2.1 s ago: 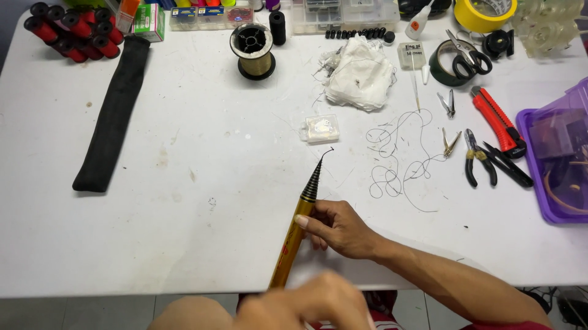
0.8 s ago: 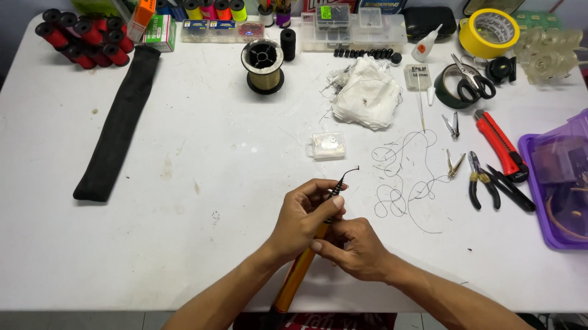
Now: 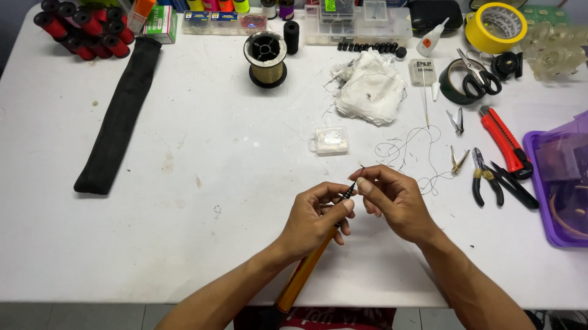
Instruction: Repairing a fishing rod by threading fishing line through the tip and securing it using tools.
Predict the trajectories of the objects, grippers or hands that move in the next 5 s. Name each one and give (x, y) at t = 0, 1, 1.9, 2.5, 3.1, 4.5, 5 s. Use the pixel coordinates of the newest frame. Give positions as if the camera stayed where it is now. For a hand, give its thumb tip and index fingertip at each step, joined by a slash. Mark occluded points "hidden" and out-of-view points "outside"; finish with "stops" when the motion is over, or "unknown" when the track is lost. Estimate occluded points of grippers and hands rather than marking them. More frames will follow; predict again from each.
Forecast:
gold and black telescopic fishing rod: (321, 245) (320, 246) (320, 243) (319, 245) (320, 245) (319, 254) (319, 257)
left hand: (352, 203)/(355, 193) (354, 204)/(359, 196) (348, 191)/(357, 202) (350, 193)/(358, 205) (350, 191)/(358, 207) (356, 197)/(365, 212) (359, 198)/(365, 212)
right hand: (363, 181)/(352, 178) (358, 188)/(354, 191) (362, 185)/(354, 183) (360, 185)/(350, 184) (361, 184)/(352, 186) (366, 184)/(360, 188) (363, 183)/(361, 188)

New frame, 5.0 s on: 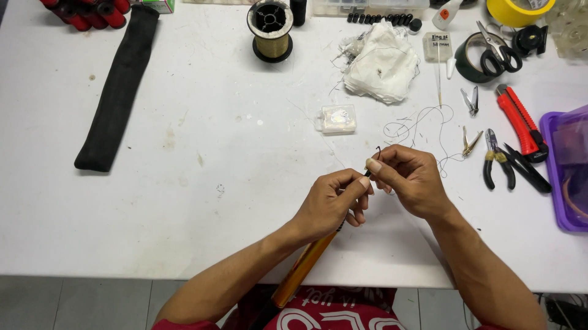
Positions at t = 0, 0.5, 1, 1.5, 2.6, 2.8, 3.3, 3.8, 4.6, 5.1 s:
gold and black telescopic fishing rod: (324, 237) (324, 238) (324, 237) (323, 235) (321, 237) (322, 238) (297, 223) (285, 215) stops
small clear plastic box: (338, 119) (338, 119) (338, 119) (338, 119) (338, 119) (338, 119) (338, 119) (337, 119) (350, 112) (350, 112)
short piece of clear fishing line: hidden hidden hidden hidden hidden hidden hidden hidden (328, 148) (354, 155)
left hand: (367, 179)/(373, 194) (369, 180)/(373, 194) (363, 180)/(371, 183) (362, 178)/(367, 178) (359, 171)/(359, 189) (365, 175)/(364, 185) (325, 158)/(331, 166) (307, 147)/(314, 155) stops
right hand: (372, 164)/(369, 169) (370, 164)/(369, 170) (379, 153)/(369, 159) (372, 158)/(366, 153) (367, 165)/(364, 153) (371, 158)/(365, 151) (367, 141)/(375, 122) (345, 133)/(343, 93) (327, 149)/(334, 148) (366, 160)/(366, 161)

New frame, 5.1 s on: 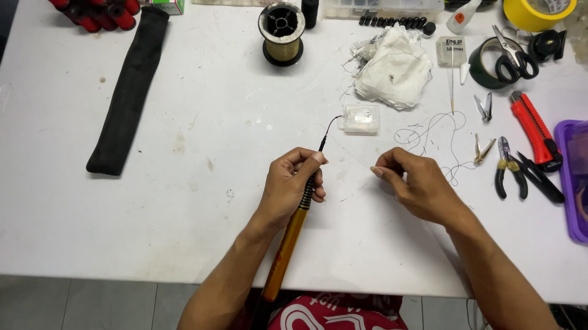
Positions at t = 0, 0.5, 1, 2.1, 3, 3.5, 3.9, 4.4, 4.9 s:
gold and black telescopic fishing rod: (298, 220) (302, 221) (317, 233) (319, 234) (323, 236) (340, 246) (339, 249) stops
short piece of clear fishing line: (366, 163) (384, 176) (366, 175) hidden (378, 174) (398, 181) (394, 188) (398, 194) (396, 196)
left hand: (322, 155)/(327, 162) (326, 157)/(330, 165) (350, 167)/(355, 177) (353, 174)/(356, 183) (359, 177)/(360, 184) (380, 190)/(382, 196) (376, 190)/(381, 186) (380, 196)/(385, 189) (379, 200)/(382, 185)
right hand: (377, 169)/(378, 169) (399, 179)/(389, 172) (375, 172)/(366, 172) (364, 182)/(363, 145) (396, 173)/(392, 174) (418, 178)/(416, 176) (409, 191)/(404, 191) (416, 198)/(415, 202) (414, 202)/(414, 205)

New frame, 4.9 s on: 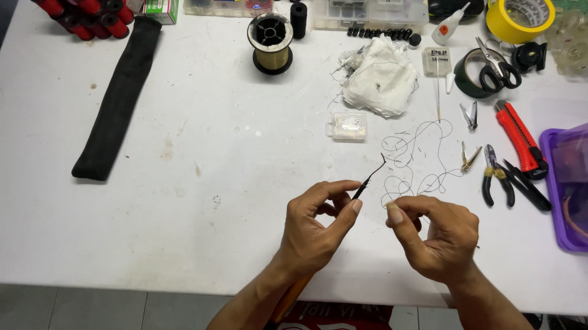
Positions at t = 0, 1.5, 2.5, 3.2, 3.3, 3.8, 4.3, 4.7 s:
short piece of clear fishing line: (376, 201) (377, 200) (373, 191) (358, 203) (357, 207) hidden hidden hidden
right hand: (394, 207)/(394, 210) (393, 207)/(396, 210) (389, 196)/(389, 202) (359, 215)/(361, 220) (358, 217)/(360, 221) (348, 229)/(356, 235) (351, 231)/(358, 240) (359, 229)/(350, 235)

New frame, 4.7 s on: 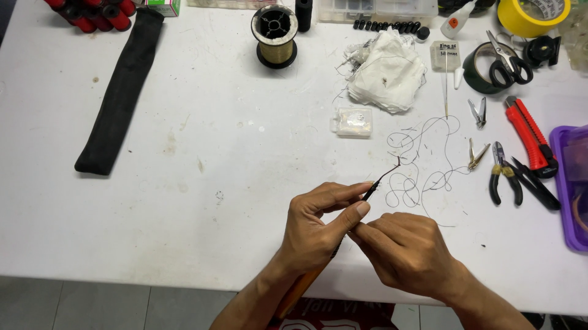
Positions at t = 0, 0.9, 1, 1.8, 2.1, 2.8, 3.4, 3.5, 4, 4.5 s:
gold and black telescopic fishing rod: (325, 258) (318, 254) (318, 254) (319, 255) (319, 255) (320, 255) (318, 255) (316, 253) (310, 249) (306, 246)
long thin metal needle: (446, 88) (446, 88) (446, 88) (446, 88) (446, 88) (446, 88) (446, 88) (446, 88) (451, 82) (398, 127)
left hand: (364, 207)/(370, 186) (359, 205)/(363, 183) (359, 205)/(363, 184) (362, 206)/(366, 185) (361, 206)/(366, 185) (362, 207)/(367, 185) (360, 207)/(365, 187) (359, 207)/(364, 186) (349, 202)/(352, 180) (339, 197)/(341, 174)
right hand: (365, 227)/(355, 233) (390, 214)/(388, 203) (396, 208)/(388, 197) (392, 205)/(382, 192) (393, 204)/(382, 192) (391, 204)/(382, 192) (479, 121)/(473, 114) (478, 100)/(475, 98) (451, 90)/(456, 95) (413, 129)/(417, 135)

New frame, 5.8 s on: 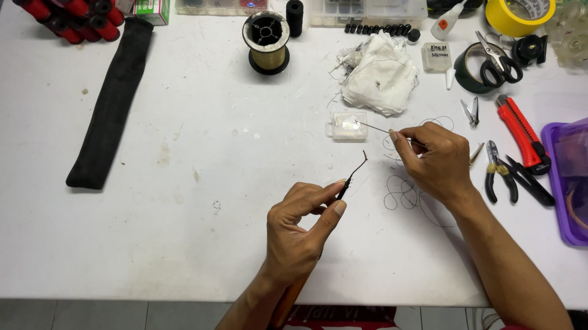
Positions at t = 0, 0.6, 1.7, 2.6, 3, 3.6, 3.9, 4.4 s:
long thin metal needle: (390, 133) (417, 206) (398, 209) (396, 207) (411, 204) (451, 88) (440, 85) (438, 90)
right hand: (395, 133)/(399, 140) (441, 205)/(446, 207) (423, 214)/(430, 213) (422, 213)/(428, 214) (436, 209)/(442, 209) (452, 94)/(456, 101) (442, 87)/(445, 94) (466, 137)/(480, 141)

